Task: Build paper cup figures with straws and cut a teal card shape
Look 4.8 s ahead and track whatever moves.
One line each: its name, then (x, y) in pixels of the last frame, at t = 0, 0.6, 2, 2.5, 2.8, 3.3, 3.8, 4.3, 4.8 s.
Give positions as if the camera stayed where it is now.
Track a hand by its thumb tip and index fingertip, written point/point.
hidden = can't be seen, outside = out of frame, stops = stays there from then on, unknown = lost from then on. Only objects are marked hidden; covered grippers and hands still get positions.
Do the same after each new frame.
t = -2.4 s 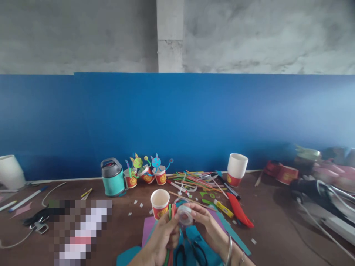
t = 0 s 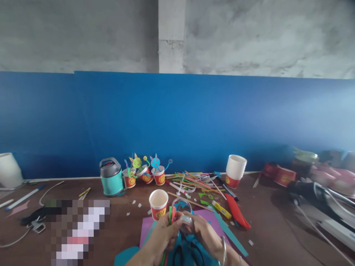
bundle of green, orange and red straws: (169, 229) (170, 231) hidden (166, 219) (167, 220) (169, 223) (167, 224) (165, 224) (165, 221)
small roll of clear tape: (186, 220) (187, 222) (181, 223) (181, 220) (180, 221) (180, 221) (182, 218) (181, 223) (179, 222)
right hand: (188, 223)/(188, 229) (189, 228)/(190, 231) (178, 227)/(181, 234) (179, 221)/(184, 230) (178, 225)/(185, 231) (177, 225)/(179, 229) (179, 220)/(185, 227) (180, 225)/(178, 219) (182, 220)/(180, 222)

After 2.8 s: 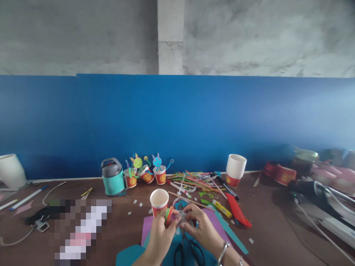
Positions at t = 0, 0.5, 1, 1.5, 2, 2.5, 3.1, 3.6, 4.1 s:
bundle of green, orange and red straws: (168, 218) (170, 221) (168, 222) (166, 222) (166, 219) (170, 221) (177, 238) (181, 244) (176, 234)
small roll of clear tape: (181, 219) (181, 219) (182, 216) (181, 221) (180, 220) (184, 212) (188, 217) (181, 218) hidden
left hand: (179, 215)/(179, 215) (178, 214)/(178, 222) (177, 214)/(176, 222) (179, 211)/(176, 218) (180, 210)/(175, 218) (179, 209)/(177, 218) (186, 222)/(187, 229) (190, 232)/(191, 241) (187, 222)/(183, 230)
right hand: (178, 222)/(186, 229) (178, 223)/(180, 226) (179, 218)/(186, 225) (181, 223)/(179, 217) (182, 218)/(181, 220) (192, 207)/(192, 213) (188, 204)/(186, 211) (184, 210)/(182, 214) (180, 216)/(186, 226)

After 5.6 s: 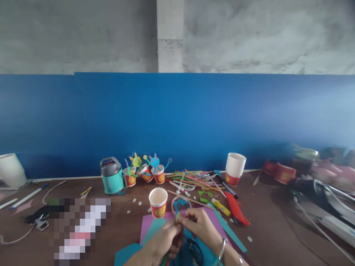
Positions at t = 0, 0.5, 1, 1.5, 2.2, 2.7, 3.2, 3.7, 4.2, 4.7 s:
bundle of green, orange and red straws: (175, 233) (175, 233) (171, 235) (173, 232) (171, 238) (175, 237) (174, 238) (176, 235) (169, 214) (166, 217)
left hand: (183, 223)/(182, 231) (179, 209)/(182, 232) unknown
right hand: (178, 217)/(183, 226) (178, 215)/(182, 224) (179, 216)/(178, 221) (180, 215)/(180, 221) (181, 212)/(178, 218) (182, 212)/(177, 211) (181, 215)/(175, 210) (180, 214)/(178, 210) (180, 209)/(171, 195) (175, 203)/(170, 189)

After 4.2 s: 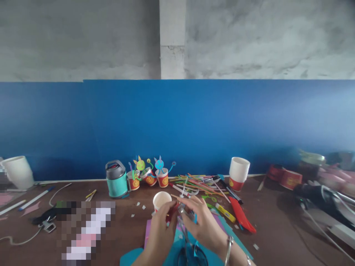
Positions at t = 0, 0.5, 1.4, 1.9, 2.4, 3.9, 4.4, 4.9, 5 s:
bundle of green, orange and red straws: (174, 219) (171, 222) (167, 228) (167, 229) (174, 230) (155, 238) (145, 242) (142, 244) (141, 245)
small roll of clear tape: (183, 210) (182, 203) (182, 206) (184, 207) (184, 208) (176, 231) (172, 241) (170, 247) (171, 247)
black-handled scissors: (190, 252) (190, 252) (190, 252) (190, 252) (190, 252) (186, 252) (200, 233) (198, 239) (194, 240)
left hand: (178, 210)/(181, 205) (178, 202)/(179, 209) (174, 199)/(176, 202) (175, 201)/(173, 200) (179, 203)/(178, 205) (171, 217)/(172, 216) (169, 224)/(171, 223) (171, 233)/(173, 232) (172, 234)/(174, 232)
right hand: (185, 215)/(175, 200) (180, 208)/(174, 193) (182, 205)/(176, 201) (180, 207)/(176, 206) (181, 209)/(176, 206) (190, 246)/(189, 242) (213, 249)/(203, 239) (210, 253)/(195, 236) (205, 253)/(190, 238)

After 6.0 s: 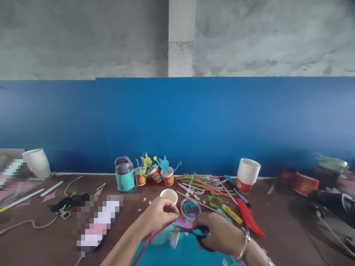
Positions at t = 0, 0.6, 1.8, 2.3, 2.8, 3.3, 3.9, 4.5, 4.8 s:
bundle of green, orange and red straws: (153, 236) (165, 228) (181, 231) (181, 229) (177, 218) (173, 231) (173, 207) (184, 214) (185, 212)
black-handled scissors: (195, 233) (204, 224) (209, 247) stops
left hand: (179, 218)/(178, 216) (179, 200)/(172, 202) (186, 207)/(179, 201) (182, 200)/(181, 209) (175, 193)/(175, 197) (184, 208)/(178, 218) (166, 185)/(166, 191) (178, 196)/(178, 189) (184, 209)/(188, 206)
right hand: (204, 243)/(193, 230) (213, 233)/(205, 222) (184, 213)/(179, 212) (184, 204)/(181, 208) (184, 215)/(179, 214) (182, 219)/(183, 223) (181, 210)/(181, 219) (184, 193)/(185, 198) (187, 191)/(187, 195)

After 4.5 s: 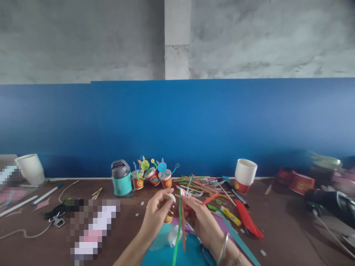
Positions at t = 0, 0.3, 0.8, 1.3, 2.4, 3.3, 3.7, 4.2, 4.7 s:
bundle of green, orange and red straws: (181, 218) (183, 215) (181, 215) (179, 211) (182, 209) (181, 210) (181, 212) (186, 212) (203, 193)
left hand: (175, 199)/(175, 192) (181, 213)/(185, 209) (178, 216)/(185, 211) (174, 199)/(176, 206) (180, 204)/(185, 212) (183, 206)/(181, 217) (187, 213)/(182, 231) (185, 221)/(181, 233) (172, 217)/(168, 200)
right hand: (181, 196)/(182, 201) (184, 193)/(184, 198) (184, 195)/(186, 200) (180, 199)/(180, 205) (178, 202)/(178, 205) (180, 200)/(180, 201) (179, 208)/(178, 212) (178, 204)/(182, 212) (200, 186)/(202, 194)

